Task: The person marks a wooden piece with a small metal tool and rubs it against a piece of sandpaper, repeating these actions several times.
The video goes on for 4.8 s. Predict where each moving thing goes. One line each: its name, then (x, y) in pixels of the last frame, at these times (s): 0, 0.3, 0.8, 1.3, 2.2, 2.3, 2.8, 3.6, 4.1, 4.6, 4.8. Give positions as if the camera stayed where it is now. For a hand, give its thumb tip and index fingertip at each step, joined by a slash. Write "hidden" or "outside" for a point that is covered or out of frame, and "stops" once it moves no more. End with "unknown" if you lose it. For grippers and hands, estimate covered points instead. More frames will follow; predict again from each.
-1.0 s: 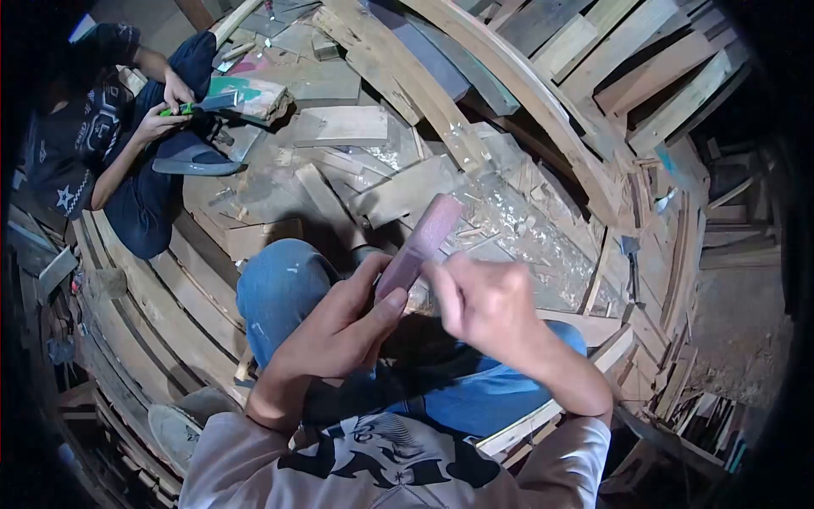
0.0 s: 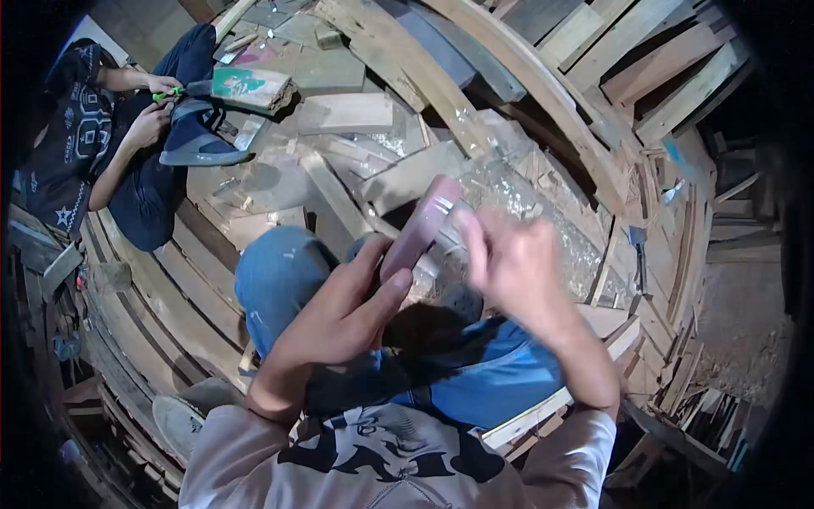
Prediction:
reddish-purple wooden piece: (412, 242) (416, 245) (418, 254) (415, 251) (417, 245) (418, 249) (416, 250) (413, 261) (406, 269) (409, 260) (408, 259)
small thin metal tool: (453, 210) (460, 202) (444, 229) (459, 241) (474, 202) (440, 246) (449, 237) (468, 221) (460, 232) (419, 270) (439, 256)
left hand: (407, 275)/(408, 264) (411, 280)/(412, 268) (411, 285)/(413, 275) (401, 289)/(414, 279) (408, 281)/(417, 272) (412, 278)/(416, 267) (421, 295)/(418, 270) (391, 281)/(420, 279) (380, 273)/(419, 294) (381, 262)/(422, 284) (385, 257)/(423, 284)
right hand: (458, 220)/(481, 239) (463, 211)/(484, 234) (453, 239)/(475, 258) (458, 234)/(470, 248) (479, 218)/(498, 236) (456, 249)/(480, 265) (456, 250)/(468, 256) (469, 235)/(488, 244) (459, 243)/(477, 261) (433, 274)/(451, 291) (449, 255)/(465, 272)

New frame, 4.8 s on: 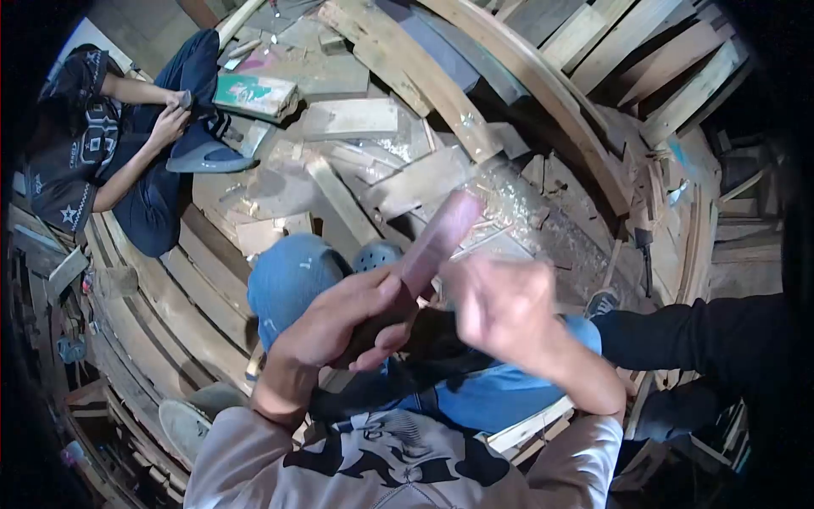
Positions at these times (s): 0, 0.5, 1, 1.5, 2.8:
small thin metal tool: (445, 265) (433, 268) (464, 228) (477, 212) (465, 230)
left hand: (392, 267)/(430, 293) (391, 265)/(428, 288) (384, 264)/(421, 291) (387, 263)/(427, 289) (381, 254)/(416, 293)
right hand: (455, 264)/(471, 280) (449, 278)/(473, 295) (473, 246)/(480, 255) (481, 227)/(496, 249) (464, 245)/(490, 263)

